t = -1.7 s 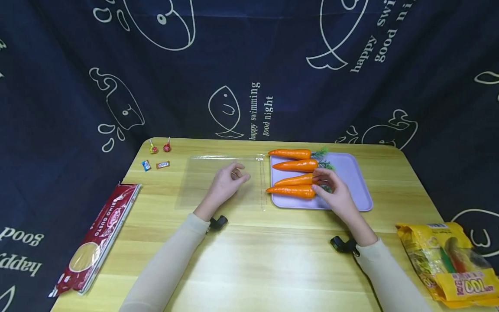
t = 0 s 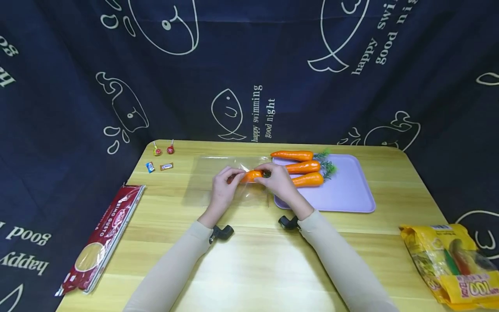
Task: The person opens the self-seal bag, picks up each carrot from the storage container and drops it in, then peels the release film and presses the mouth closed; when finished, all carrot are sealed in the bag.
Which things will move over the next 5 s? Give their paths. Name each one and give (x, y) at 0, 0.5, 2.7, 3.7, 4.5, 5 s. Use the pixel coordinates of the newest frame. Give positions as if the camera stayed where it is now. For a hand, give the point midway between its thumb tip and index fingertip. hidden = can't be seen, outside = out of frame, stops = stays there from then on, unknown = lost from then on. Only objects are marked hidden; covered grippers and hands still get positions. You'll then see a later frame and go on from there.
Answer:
orange toy carrot: (246, 177) hidden (237, 188) (235, 188) (243, 173) (286, 204)
orange toy carrot: (306, 180) (306, 180) (306, 180) (237, 176) (231, 165) (271, 201)
clear self-seal bag: (229, 181) (229, 183) (228, 182) (230, 181) (243, 156) (274, 181)
left hand: (249, 174) (248, 173) (247, 172) (261, 160) (236, 111) (247, 132)

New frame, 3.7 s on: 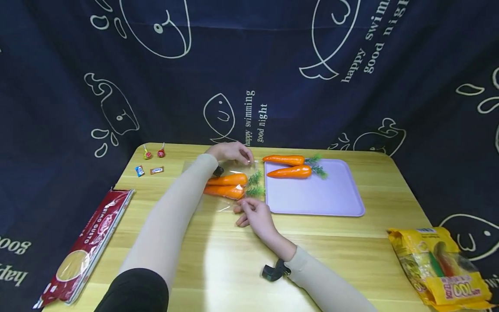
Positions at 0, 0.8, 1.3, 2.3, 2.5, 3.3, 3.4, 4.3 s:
orange toy carrot: (227, 192) (235, 177) (278, 208) (275, 199) (263, 196) (262, 199) (262, 199) (261, 191)
orange toy carrot: (229, 180) (225, 168) (264, 203) (262, 194) (253, 193) (254, 193) (253, 193) (252, 189)
clear self-seal bag: (222, 185) (237, 159) (268, 184) (266, 176) (256, 176) (254, 177) (254, 177) (253, 173)
thin clear release film strip: hidden hidden (273, 143) (273, 136) (258, 134) stops
left hand: (253, 164) (229, 115) (239, 137) (239, 136) (242, 137) (245, 137) (245, 138) (236, 134)
right hand: (242, 203) (264, 165) (304, 157) (309, 142) (291, 139) (246, 135) (247, 135) (277, 127)

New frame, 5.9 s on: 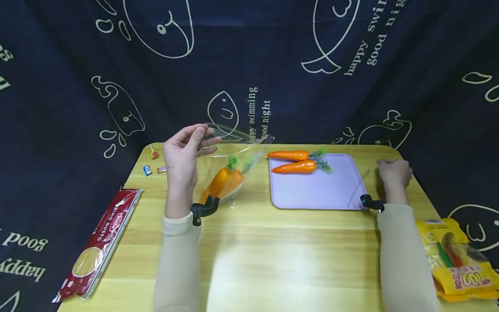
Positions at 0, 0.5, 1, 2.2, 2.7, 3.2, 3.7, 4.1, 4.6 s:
orange toy carrot: (232, 184) (248, 185) (284, 201) (280, 197) (276, 196) (276, 195) (273, 193) (275, 192) (280, 200)
orange toy carrot: (218, 182) (234, 184) (270, 197) (267, 193) (263, 191) (264, 191) (261, 187) (264, 185) (265, 195)
clear self-seal bag: (228, 166) (246, 165) (269, 182) (268, 183) (266, 182) (266, 181) (266, 178) (267, 177) (270, 184)
left hand: (209, 126) (224, 126) (241, 139) (241, 154) (245, 151) (255, 153) (264, 148) (269, 148) (260, 148)
right hand: (388, 161) (289, 148) (303, 151) (310, 153) (302, 156) (300, 155) (287, 152) (286, 150) (297, 151)

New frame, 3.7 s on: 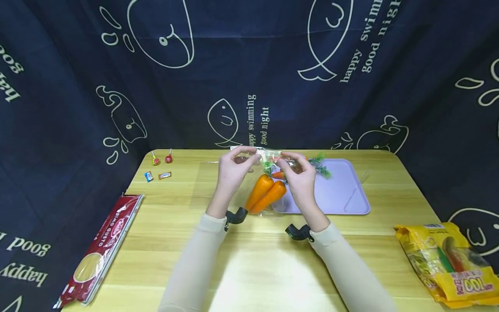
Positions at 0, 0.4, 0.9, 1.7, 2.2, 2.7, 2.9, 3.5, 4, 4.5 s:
orange toy carrot: (271, 197) (272, 196) (277, 203) (286, 254) (281, 257) stops
orange toy carrot: (259, 191) (262, 189) (263, 199) (271, 251) (266, 253) stops
orange toy carrot: (281, 175) (281, 175) (281, 175) (281, 175) (281, 175) (281, 175) (281, 175) (296, 174) (298, 173) (287, 166)
clear self-seal bag: (264, 182) (264, 181) (268, 188) (271, 238) (269, 244) stops
left hand: (262, 153) (267, 152) (258, 153) (248, 194) (243, 202) (245, 179) (254, 180) (257, 183) (254, 177) (244, 166)
right hand: (285, 156) (283, 154) (294, 156) (293, 192) (293, 198) (306, 176) (315, 161) (313, 171) (314, 174) (306, 170)

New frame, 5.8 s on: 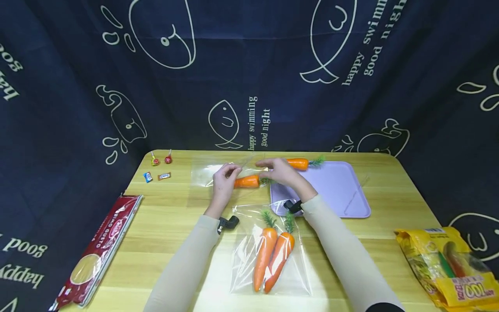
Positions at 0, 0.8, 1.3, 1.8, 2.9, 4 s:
orange toy carrot: (293, 164) (289, 162) (261, 165) (245, 175) stops
left hand: (245, 168) (244, 168) (245, 167) (245, 168) (245, 168) (260, 160)
right hand: (262, 170) (304, 162) (275, 163) (254, 172) (262, 187) (263, 194)

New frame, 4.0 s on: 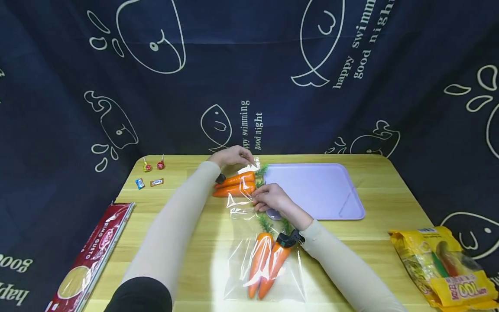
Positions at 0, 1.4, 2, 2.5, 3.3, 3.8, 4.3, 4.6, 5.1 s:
orange toy carrot: (235, 190) (274, 172) (273, 183) (271, 187) (270, 187) (268, 183) (268, 177) (253, 177) (237, 179)
orange toy carrot: (237, 179) (261, 172) (261, 184) (260, 184) (260, 183) (258, 182) (256, 179) (238, 176) (224, 178)
clear self-seal bag: (232, 185) (261, 162) (262, 167) (261, 169) (260, 169) (258, 167) (253, 163) (243, 161) (232, 161)
thin clear release film strip: hidden (263, 130) (262, 125) (262, 128) (257, 132) (253, 127) (266, 125) (288, 125) (301, 136)
left hand: (254, 163) (230, 132) (237, 131) (244, 133) (248, 135) (245, 134) (225, 128) (214, 126) (206, 128)
right hand: (257, 197) (296, 139) (292, 133) (244, 130) (250, 130) (260, 121) (300, 117) (318, 116) (337, 128)

